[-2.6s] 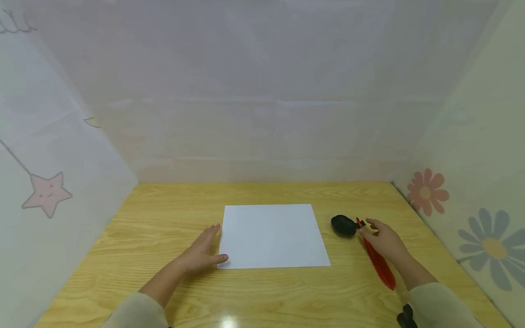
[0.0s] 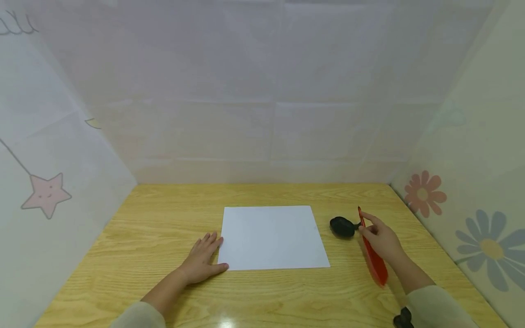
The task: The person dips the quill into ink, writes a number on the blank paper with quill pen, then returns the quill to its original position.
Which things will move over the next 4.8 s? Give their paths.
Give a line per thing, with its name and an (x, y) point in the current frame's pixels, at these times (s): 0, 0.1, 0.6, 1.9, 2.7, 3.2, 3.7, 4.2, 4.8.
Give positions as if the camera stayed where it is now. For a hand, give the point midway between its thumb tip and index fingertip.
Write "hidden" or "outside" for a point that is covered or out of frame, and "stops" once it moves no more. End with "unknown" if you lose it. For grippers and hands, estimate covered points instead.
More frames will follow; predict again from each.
red feather quill pen: (372, 250) (371, 249) (366, 244) (364, 216) (394, 215) (393, 221) (387, 223) (381, 226) (381, 227)
right hand: (367, 222) (366, 223) (368, 219) (368, 208) (369, 203) (363, 208) unknown

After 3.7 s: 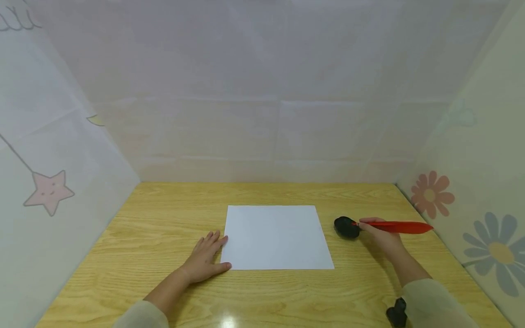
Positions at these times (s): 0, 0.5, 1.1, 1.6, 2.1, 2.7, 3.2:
red feather quill pen: (393, 225) (387, 227) (387, 228) (392, 227) (376, 216) (338, 209) (319, 210)

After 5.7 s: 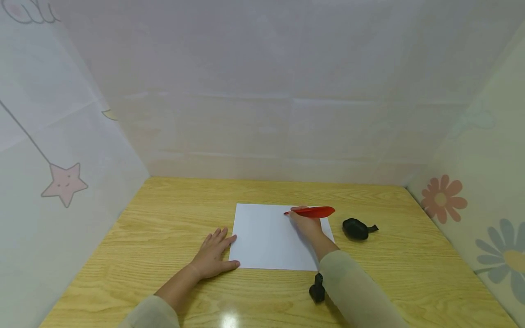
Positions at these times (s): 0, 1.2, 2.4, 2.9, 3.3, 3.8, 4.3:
right hand: (298, 212) (293, 215) (292, 220) (291, 220) (291, 223) (290, 226) (291, 230)

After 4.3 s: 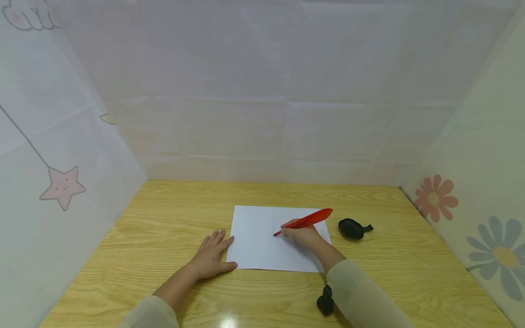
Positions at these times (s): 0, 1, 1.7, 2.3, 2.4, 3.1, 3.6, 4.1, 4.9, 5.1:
red feather quill pen: (304, 222) (305, 225) (308, 227) (313, 229) (314, 229) (319, 228) (322, 227) (326, 224) stops
right hand: (288, 230) (289, 237) (293, 242) (297, 244) (298, 244) (304, 244) (307, 242) (310, 238) (310, 231) (310, 230)

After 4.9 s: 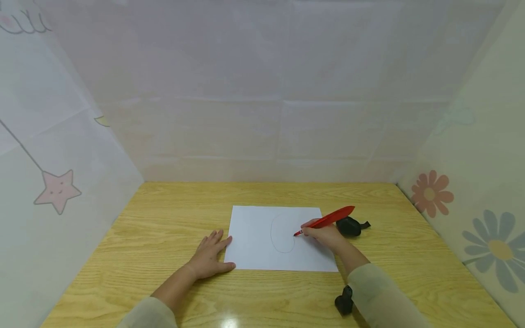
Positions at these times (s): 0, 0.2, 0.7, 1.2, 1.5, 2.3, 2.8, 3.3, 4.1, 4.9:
red feather quill pen: (325, 220) (325, 220) (323, 220) (319, 219) (318, 218) (310, 218) (306, 219) (304, 220) (302, 222) (317, 217)
right hand: (308, 230) (308, 228) (307, 226) (305, 225) (302, 224) (294, 224) (290, 226) (288, 229) (285, 231) (296, 220)

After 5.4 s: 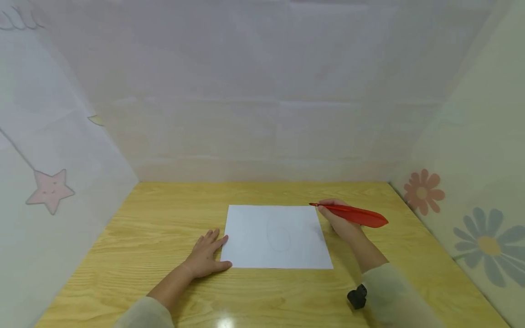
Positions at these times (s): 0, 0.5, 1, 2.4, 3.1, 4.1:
red feather quill pen: (349, 213) (379, 226) (387, 235) (383, 233) (380, 241) hidden
right hand: (323, 206) (358, 212) (371, 220) (378, 220) (381, 218) unknown

